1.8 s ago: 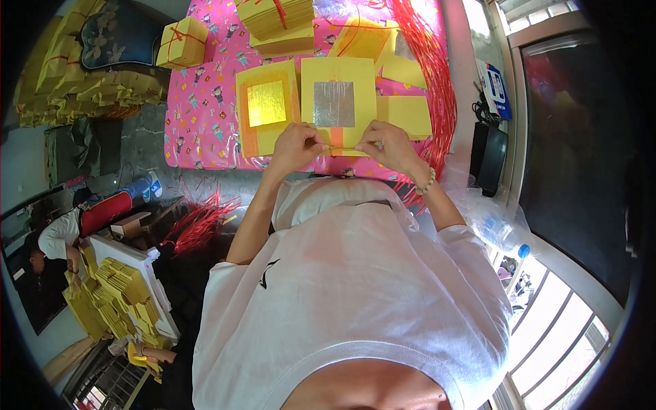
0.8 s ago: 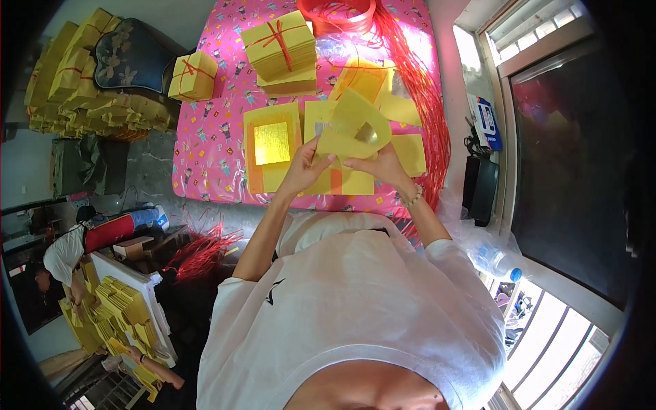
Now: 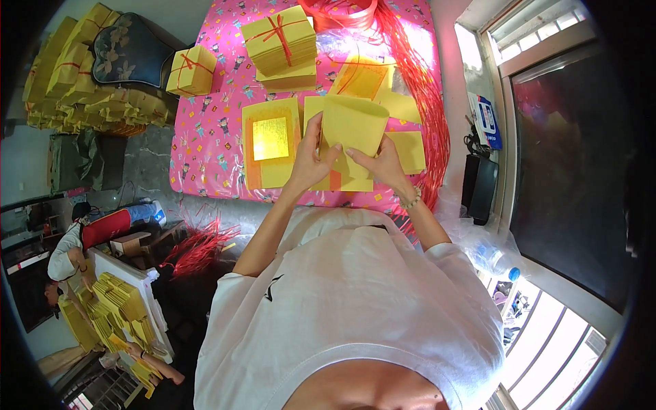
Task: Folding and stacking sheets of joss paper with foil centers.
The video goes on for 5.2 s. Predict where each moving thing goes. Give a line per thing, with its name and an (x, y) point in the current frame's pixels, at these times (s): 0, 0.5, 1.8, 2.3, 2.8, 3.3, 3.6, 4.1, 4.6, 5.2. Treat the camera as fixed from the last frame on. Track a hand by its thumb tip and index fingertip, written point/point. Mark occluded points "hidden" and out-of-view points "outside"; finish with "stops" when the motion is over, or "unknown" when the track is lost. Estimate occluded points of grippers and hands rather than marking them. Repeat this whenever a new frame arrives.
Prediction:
yellow joss paper with silver foil: (353, 127) (353, 138) (360, 143) (360, 150) (357, 151) (348, 154) (347, 153) (344, 147) (344, 145) (359, 169)
left hand: (339, 143)/(329, 112) (342, 128)/(346, 116) (347, 142)/(345, 121) (347, 143)/(347, 125) (345, 142)/(344, 124) (336, 142)/(337, 130) (335, 143)/(337, 129) (333, 138)/(336, 126) (329, 138)/(329, 125) (352, 154)/(348, 141)
right hand: (350, 153)/(352, 132) (357, 142)/(356, 129) (374, 130)/(372, 119) (379, 129)/(373, 120) (384, 122)/(376, 115) (368, 147)/(360, 147) (365, 156)/(359, 160) (361, 164)/(357, 170) (366, 165)/(365, 173) (394, 156)/(389, 156)

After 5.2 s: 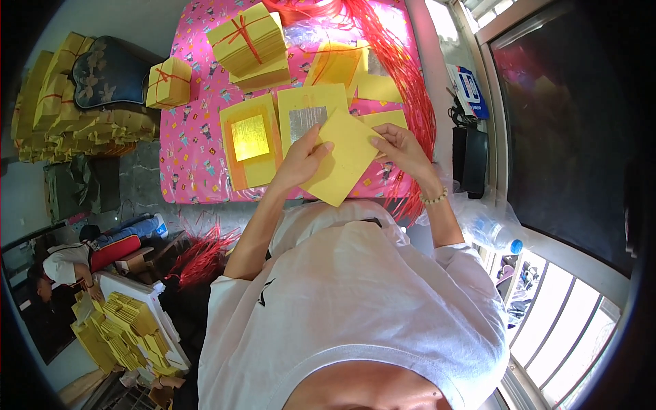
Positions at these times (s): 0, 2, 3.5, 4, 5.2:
yellow joss paper with silver foil: (340, 156) (379, 134) stops
yellow joss paper with silver foil: (310, 121) (310, 121) (309, 133) (306, 128) (318, 149)
left hand: (330, 142)/(326, 129) (322, 182)/(319, 164) (311, 179)/(307, 171) (307, 161)/(312, 148) (286, 148)/(283, 142)
right hand: (374, 138)/(370, 139) (390, 141)/(394, 134) (343, 170)/(347, 169) (343, 145)/(342, 133) (376, 106)/(349, 99)

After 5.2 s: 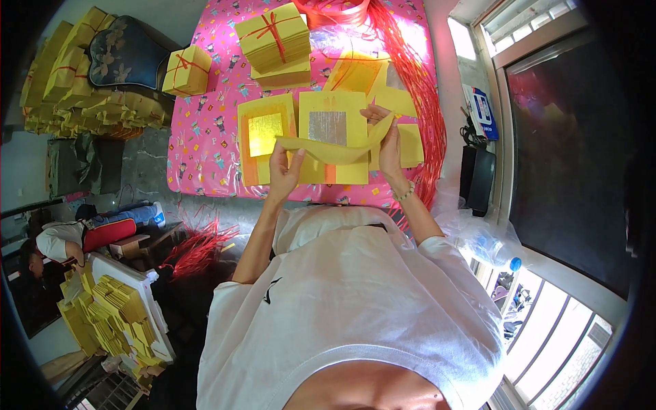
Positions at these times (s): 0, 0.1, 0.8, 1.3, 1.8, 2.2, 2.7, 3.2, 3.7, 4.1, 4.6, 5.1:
yellow joss paper with silver foil: (340, 153) (348, 158) (341, 138) (344, 135) (344, 136) (348, 136) (352, 137) (352, 147) (356, 142) (359, 142) (362, 138) (365, 134)
left hand: (302, 149)/(300, 142) (316, 151)/(314, 142) (330, 146)/(326, 126) (334, 139)/(329, 115) (332, 127)/(332, 112) (336, 126)/(336, 112) (337, 129)/(333, 108) (339, 133)/(339, 115) (344, 128)/(346, 112) (351, 129)/(352, 111) (352, 126)/(353, 112) (355, 124)/(354, 113)
right hand: (395, 117)/(369, 108) (386, 114)/(355, 106) (374, 131)/(357, 121) (351, 146)/(353, 123) (354, 137)/(347, 126) (356, 141)/(355, 124) (363, 132)/(358, 121) (380, 116)/(377, 126) (373, 134)/(368, 139) (376, 148)/(371, 151) (376, 164)/(371, 164) (381, 173)/(374, 175)

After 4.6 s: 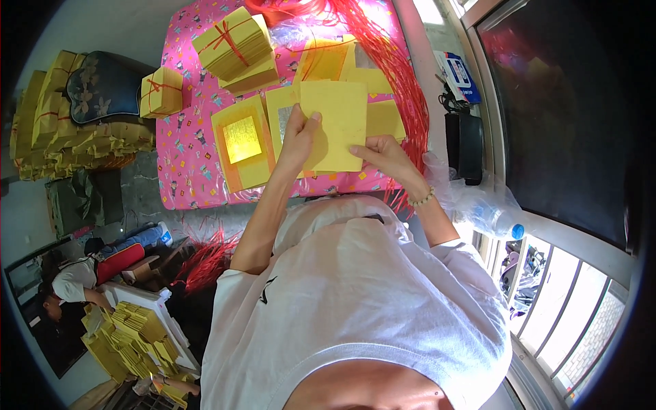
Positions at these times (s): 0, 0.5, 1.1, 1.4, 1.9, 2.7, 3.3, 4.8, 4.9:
yellow joss paper with silver foil: (333, 125) (342, 121) (386, 124) (392, 112) (381, 121) (377, 124) (378, 123) (350, 126) (350, 126)
yellow joss paper with silver foil: (284, 121) (284, 121) (284, 121) (284, 121) (284, 121) (284, 121) (284, 121) (297, 129) (297, 129)
left hand: (319, 115)/(319, 100) (321, 112)/(319, 101) (371, 108)/(368, 94) (365, 103)/(368, 86) (362, 146)/(369, 133) (364, 150)/(367, 139) (367, 137)/(369, 124) (305, 173)/(303, 168) (304, 173)/(303, 168)
right hand: (352, 148)/(347, 150) (359, 157)/(353, 160) (400, 120)/(399, 115) (403, 119)/(405, 118) (391, 131)/(393, 130) (387, 137)/(398, 127) (395, 125)/(408, 121) (336, 166)/(337, 162) (335, 166)/(337, 162)

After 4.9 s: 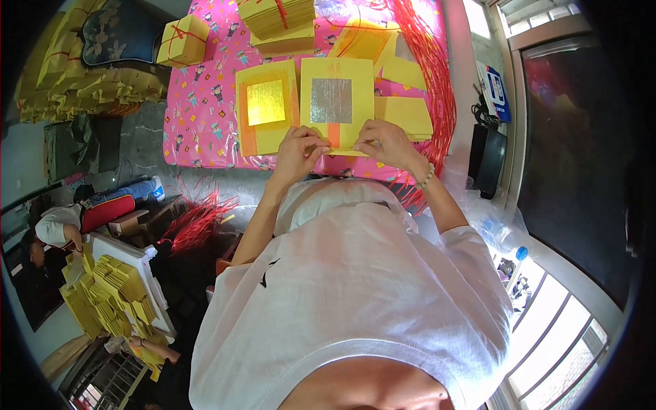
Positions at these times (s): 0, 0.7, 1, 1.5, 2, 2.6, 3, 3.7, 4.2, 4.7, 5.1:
yellow joss paper with silver foil: (336, 104) (336, 104) (336, 103) (336, 104) (336, 102) (348, 96) (345, 103) (352, 90) (354, 96) (356, 96) (353, 91)
left hand: (327, 150)/(326, 144) (327, 150)/(325, 144) (327, 150)/(326, 144) (327, 150)/(325, 145) (332, 152)/(328, 140) (313, 113)/(316, 103) (323, 110)/(320, 90) (334, 85)/(339, 77) (341, 86)/(343, 72) (340, 86)/(341, 71) (338, 77)/(343, 70)
right hand: (360, 149)/(362, 146) (359, 147)/(363, 145) (358, 147)/(362, 145) (357, 147)/(362, 146) (358, 144)/(362, 142) (347, 120)/(369, 69) (339, 126)/(346, 85) (358, 96)/(358, 81) (361, 100)/(355, 87) (362, 97)/(360, 82) (364, 81)/(359, 73)

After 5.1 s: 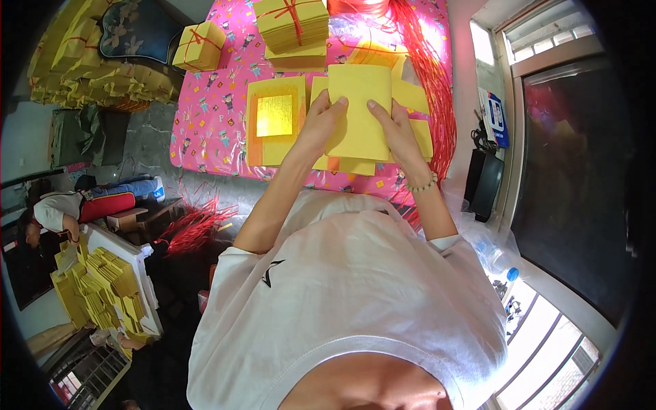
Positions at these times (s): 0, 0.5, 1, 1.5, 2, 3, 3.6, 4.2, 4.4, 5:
yellow joss paper with silver foil: (359, 112) (363, 114) (362, 121) (352, 126) (353, 127) (359, 131) (393, 130) (402, 140) stops
left hand: (346, 97)/(351, 91) (350, 101)/(348, 91) (348, 108)/(347, 94) (342, 112)/(343, 99) (343, 113)/(343, 102) (349, 116)/(349, 103) (399, 116)/(396, 101) (390, 133)/(392, 115) (388, 134)/(389, 115) (385, 129)/(387, 120)
right hand: (370, 103)/(366, 94) (374, 110)/(371, 95) (384, 99)/(376, 95) (383, 110)/(376, 112) (373, 130)/(368, 131) (386, 129)/(384, 135) (426, 136)/(425, 128) (420, 150)/(422, 148) (417, 150)/(419, 149) (414, 152)/(417, 151)

